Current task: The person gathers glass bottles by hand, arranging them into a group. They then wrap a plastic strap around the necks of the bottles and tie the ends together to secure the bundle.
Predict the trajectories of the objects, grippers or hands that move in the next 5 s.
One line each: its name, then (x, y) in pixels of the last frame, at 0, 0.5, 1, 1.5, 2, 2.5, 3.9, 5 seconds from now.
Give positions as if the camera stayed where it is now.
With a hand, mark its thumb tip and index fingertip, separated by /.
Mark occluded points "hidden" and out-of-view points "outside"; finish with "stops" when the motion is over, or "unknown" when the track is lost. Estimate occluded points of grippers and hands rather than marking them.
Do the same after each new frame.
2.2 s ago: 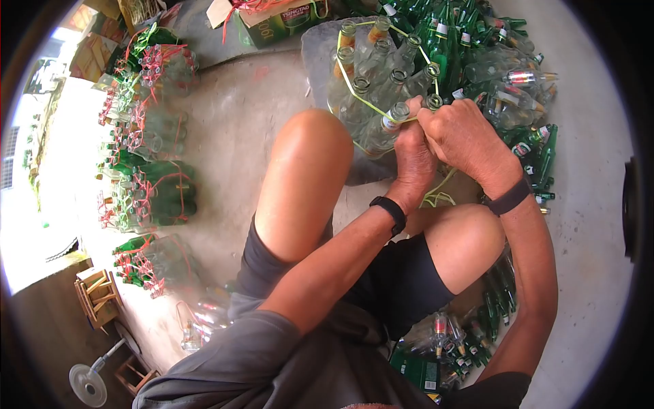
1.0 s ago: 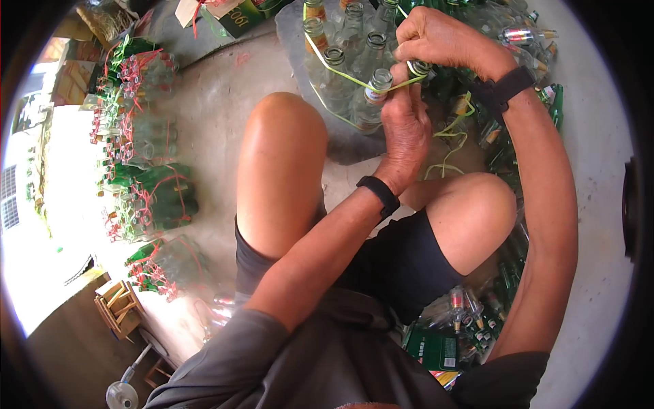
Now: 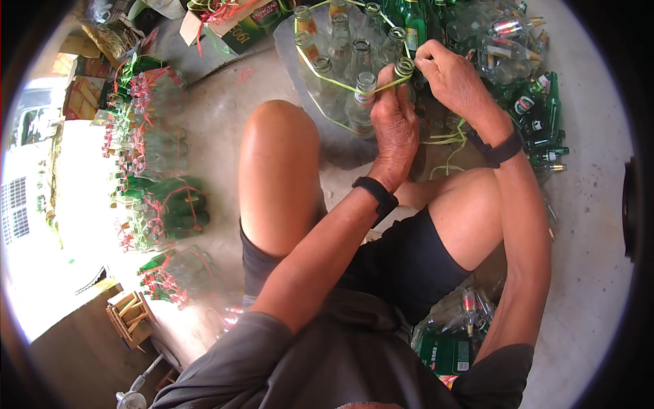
light green plastic strap: (368, 93) (368, 92) (370, 92) (376, 92) stops
left hand: (402, 88)/(396, 68) (402, 103)/(384, 71) (417, 97)/(428, 101) (396, 96)/(403, 112) (391, 94)/(399, 118) (389, 98)/(397, 118) (389, 103)/(405, 113) (392, 95)/(408, 103)
right hand: (421, 59)/(424, 56) (429, 84)/(437, 88) (431, 132)/(434, 136) (418, 75)/(408, 74) (392, 73)/(384, 74) (394, 81)/(389, 82) (385, 48)/(383, 44) (372, 50)/(350, 33)

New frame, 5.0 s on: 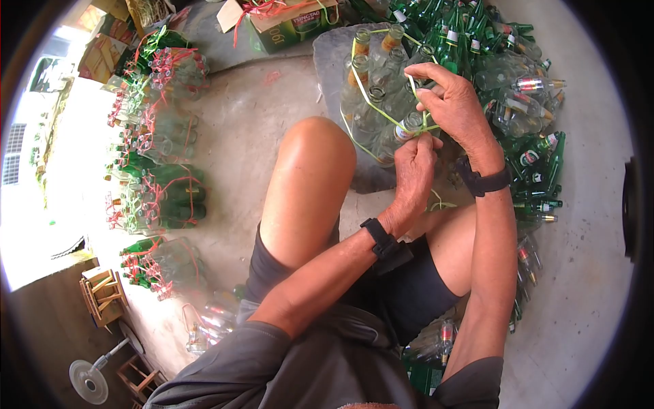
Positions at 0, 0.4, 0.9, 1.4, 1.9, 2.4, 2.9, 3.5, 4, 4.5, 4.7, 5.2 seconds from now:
left hand: (428, 136)/(439, 146) (428, 136)/(440, 148) (419, 145)/(429, 149) (421, 141)/(428, 152) (422, 141)/(424, 151) (419, 147)/(419, 153) (415, 144)/(415, 148) (410, 134)/(411, 138) (418, 99)/(407, 97) (405, 92)/(396, 93) (402, 94)/(394, 98) (388, 109)/(385, 114)
right hand: (424, 93)/(408, 71) (421, 91)/(405, 72) (414, 94)/(404, 79) (435, 127)/(413, 78) (431, 121)/(414, 78) (427, 120)/(414, 80) stops

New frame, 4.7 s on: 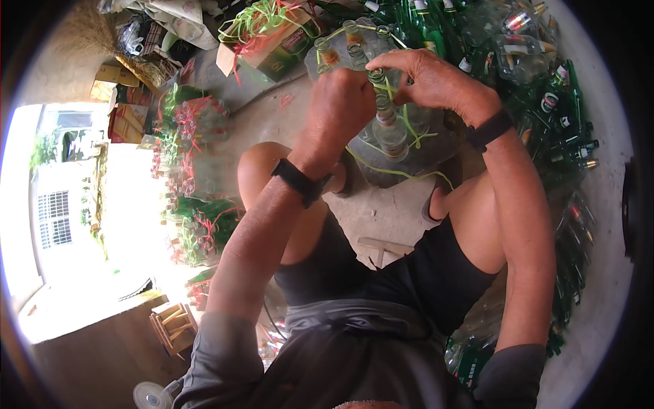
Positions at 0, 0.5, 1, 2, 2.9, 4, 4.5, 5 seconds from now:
light green plastic strap: (396, 110) (395, 109) (390, 103) (366, 112) (355, 108) (369, 104) (374, 104) (375, 105)
left hand: (366, 84)/(363, 90) (362, 102)/(363, 107) (364, 105)/(370, 105) (360, 118)/(364, 117) (361, 114)/(368, 121) (366, 109)/(377, 114) (368, 110)/(379, 110) (362, 111)/(372, 113)
right hand: (401, 96)/(372, 67) (403, 96)/(374, 67) (399, 96)/(368, 66) (364, 92)/(355, 86) (367, 124)/(368, 121) (390, 68)/(403, 61) (378, 58)/(382, 53) (377, 65)/(385, 69)

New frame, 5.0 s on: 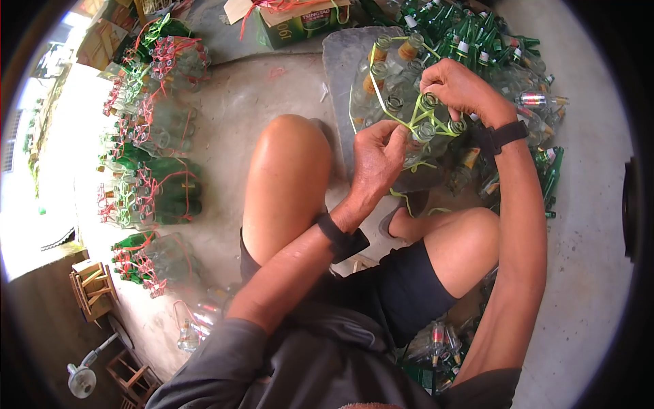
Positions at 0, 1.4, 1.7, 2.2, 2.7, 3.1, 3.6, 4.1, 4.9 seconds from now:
light green plastic strap: (412, 126) (406, 117) (404, 115) (401, 114) (399, 114) (403, 117) (421, 123) (434, 136) (410, 132)
bundle of clear glass bottles: (407, 100) (404, 104) (407, 104) (403, 107) (403, 106) (404, 105) (403, 102) (399, 102) (393, 98)
left hand: (403, 129)/(407, 132) (393, 108)/(393, 107) (401, 84)/(401, 84) (379, 89)/(379, 87) (376, 91)/(372, 96) (376, 94)/(379, 105) (397, 118)/(397, 126) (421, 137)/(422, 130) (411, 139)/(410, 147)
right hand: (429, 90)/(433, 97) (409, 121)/(428, 106) (410, 124)/(427, 109) (416, 125)/(428, 109) (416, 149)/(435, 139) (407, 145)/(426, 155) (435, 138)/(449, 142) (455, 127)/(465, 122) (430, 139)/(421, 130)

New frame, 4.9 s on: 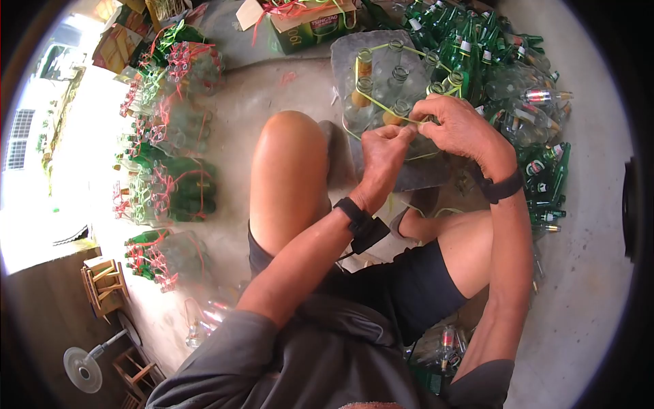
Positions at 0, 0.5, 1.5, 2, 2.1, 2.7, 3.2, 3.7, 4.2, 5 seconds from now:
light green plastic strap: (411, 121) (410, 116) (419, 114) (422, 116) (423, 115) (424, 114) (423, 115) (411, 111) (402, 109) (409, 104)
left hand: (413, 128)/(412, 137) (410, 123)/(409, 137) (416, 122)/(418, 137) (424, 122)/(421, 131) (423, 121)/(421, 130) (424, 122)/(424, 129) (415, 118)/(421, 128) (404, 117)/(403, 124) (392, 115)/(388, 118) (405, 82)/(402, 80)
right hand: (429, 125)/(420, 118) (431, 120)/(420, 113) (449, 98)/(453, 95) (453, 89)/(460, 82) (451, 86)/(459, 78) (449, 71)/(449, 67) (436, 76)/(438, 80) (422, 109)/(434, 70) (417, 109)/(428, 77) (423, 107)/(428, 91)

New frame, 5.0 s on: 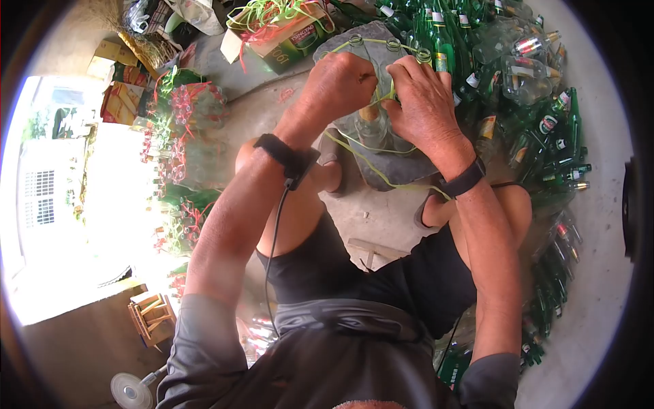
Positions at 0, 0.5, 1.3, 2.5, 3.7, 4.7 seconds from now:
light green plastic strap: (382, 99) (375, 101) (372, 102) (366, 106) (344, 104) (354, 96)
bundle of clear glass bottles: (380, 90) (375, 92) (373, 92) (367, 89) (362, 93) (362, 93)
left hand: (370, 78)/(369, 77) (356, 83)/(353, 82) (353, 100)/(355, 100) (351, 100)/(352, 98) (351, 108)/(355, 116) (350, 101)/(361, 106)
right hand: (396, 98)/(394, 80) (397, 97)/(396, 83) (394, 99)/(393, 77) (396, 109)/(383, 102) (346, 104)/(359, 106) (381, 68)/(387, 62)

